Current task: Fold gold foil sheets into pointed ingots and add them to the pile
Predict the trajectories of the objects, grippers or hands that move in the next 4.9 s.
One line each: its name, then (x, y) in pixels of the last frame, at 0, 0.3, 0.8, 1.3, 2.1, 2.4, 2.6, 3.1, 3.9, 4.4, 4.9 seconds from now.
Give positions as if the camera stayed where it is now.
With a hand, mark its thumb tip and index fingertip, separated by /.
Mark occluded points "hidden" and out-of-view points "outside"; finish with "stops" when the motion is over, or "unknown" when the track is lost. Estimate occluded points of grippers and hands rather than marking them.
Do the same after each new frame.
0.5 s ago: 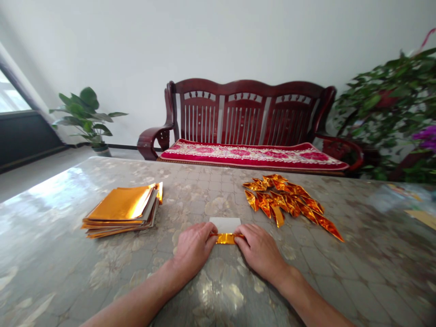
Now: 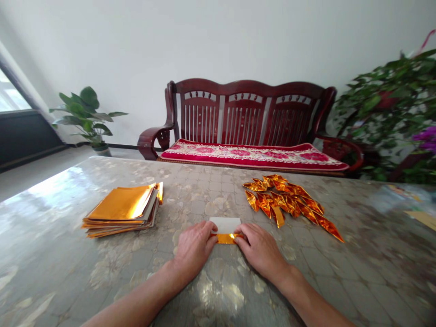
left hand: (215, 236)/(215, 233) (219, 239)/(222, 241) (218, 248)/(228, 241) (218, 252)/(224, 249) (211, 255)/(214, 253) (210, 256)/(214, 255) (210, 256)/(214, 254) (210, 256)/(215, 253) stops
right hand: (237, 236)/(237, 237) (238, 237)/(236, 235) (237, 236)/(233, 231) (234, 244)/(227, 244) (238, 241)/(233, 247) (242, 240)/(236, 246) (243, 240)/(236, 246) (240, 241)/(233, 243) (243, 243)/(236, 248) (244, 240)/(240, 249) (246, 238)/(243, 249)

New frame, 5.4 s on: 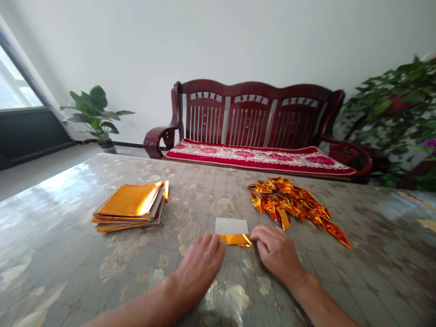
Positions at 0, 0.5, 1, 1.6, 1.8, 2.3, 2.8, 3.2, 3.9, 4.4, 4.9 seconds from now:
left hand: (216, 256)/(223, 251) (217, 257)/(223, 251) (217, 256)/(223, 251) (219, 251)/(226, 246) (219, 250)/(231, 238) (223, 251)/(229, 240) (221, 249)/(227, 247) (221, 249)/(227, 248) (227, 252)/(234, 250) (231, 259)/(238, 254) (227, 252)/(235, 249)
right hand: (261, 237)/(253, 242) (243, 237)/(243, 223) (247, 235)/(243, 227) (242, 240)/(240, 240) (244, 240)/(241, 242) stops

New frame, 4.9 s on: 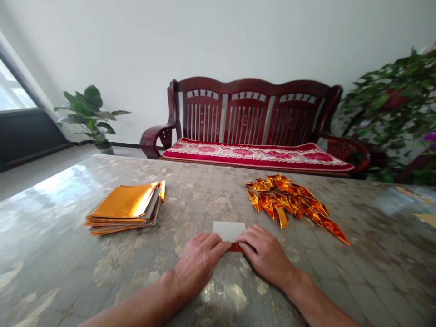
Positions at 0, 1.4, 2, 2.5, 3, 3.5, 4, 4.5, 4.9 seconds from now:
gold foil sheet with pale backing: (230, 236) (236, 239) (236, 244) (246, 268) (239, 254) (239, 247) (239, 248) stops
left hand: (224, 252)/(232, 249) (224, 239)/(218, 245) (218, 245)/(223, 251) (226, 263)/(228, 270) (226, 256)/(224, 266) (227, 252)/(233, 251) (228, 252)/(229, 258) (225, 249)/(230, 253) (223, 249)/(227, 257)
right hand: (241, 241)/(238, 244) (246, 238)/(244, 218) (254, 226)/(247, 217) (243, 239)/(240, 229) (247, 244)/(244, 241) (244, 248)/(246, 247) (244, 248)/(242, 241) (247, 254)/(239, 225) (246, 250)/(237, 231)

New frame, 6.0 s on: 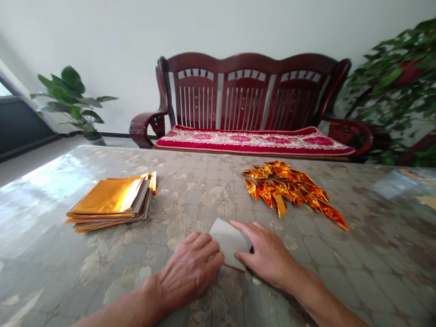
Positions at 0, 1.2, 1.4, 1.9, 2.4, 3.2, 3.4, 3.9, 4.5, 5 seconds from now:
gold foil sheet with pale backing: (230, 244) (228, 249) (228, 249) (227, 250) (231, 250) (230, 251) (226, 250) (215, 248) (223, 243) (214, 241)
left hand: (222, 264)/(217, 266) (218, 266)/(227, 252) (218, 267)/(227, 252) (214, 266)/(228, 247) (213, 265)/(224, 249) (213, 261)/(229, 247) (216, 251)/(224, 250) (211, 235)/(221, 239) (211, 263)/(215, 263) (199, 252)/(207, 238)
right hand: (242, 251)/(230, 222) (231, 239)/(220, 235) (232, 242)/(220, 237) (231, 244)/(221, 242) (246, 249)/(238, 244) (243, 260)/(230, 253) (239, 261)/(227, 259) (224, 263)/(216, 259) (229, 247)/(219, 234) (229, 244)/(218, 229)

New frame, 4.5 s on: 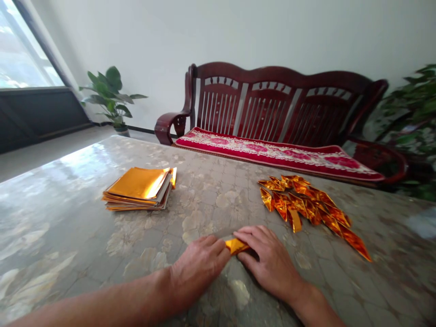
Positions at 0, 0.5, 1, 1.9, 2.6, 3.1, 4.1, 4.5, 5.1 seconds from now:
gold foil sheet with pale backing: (234, 246) (226, 242) (224, 243) (224, 244) (222, 245) (223, 245) (224, 244) (224, 245) (229, 245)
left hand: (222, 263)/(225, 263) (210, 249)/(220, 238) (213, 245)/(210, 255) (210, 244)/(205, 256) (207, 250)/(204, 251) (207, 247)/(203, 252) (210, 249)/(202, 247) (211, 247)/(206, 244) (219, 266)/(226, 261)
right hand: (240, 251)/(232, 236) (240, 248)/(230, 232) (238, 245)/(229, 233) (237, 243)/(234, 241) (239, 243)/(235, 233) (240, 242)/(236, 228) (242, 240)/(238, 222) (245, 240)/(241, 221) (242, 241)/(239, 242)

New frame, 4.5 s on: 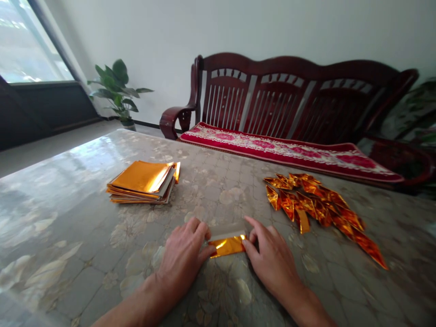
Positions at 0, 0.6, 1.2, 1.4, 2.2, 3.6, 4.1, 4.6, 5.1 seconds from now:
left hand: (213, 245)/(208, 241) (221, 264)/(229, 259) (211, 275)/(229, 257) (207, 271)/(226, 258) (221, 261)/(223, 257) (215, 247)/(222, 249) (222, 266)/(218, 267) (217, 260)/(217, 264) (216, 260)/(216, 263)
right hand: (249, 239)/(246, 219) (246, 239)/(243, 241) (241, 243)/(244, 238) (250, 239)/(249, 234) (248, 243)/(245, 237) (236, 250)/(227, 241) (233, 250)/(231, 249) (236, 252)/(233, 252) (236, 247)/(234, 250)

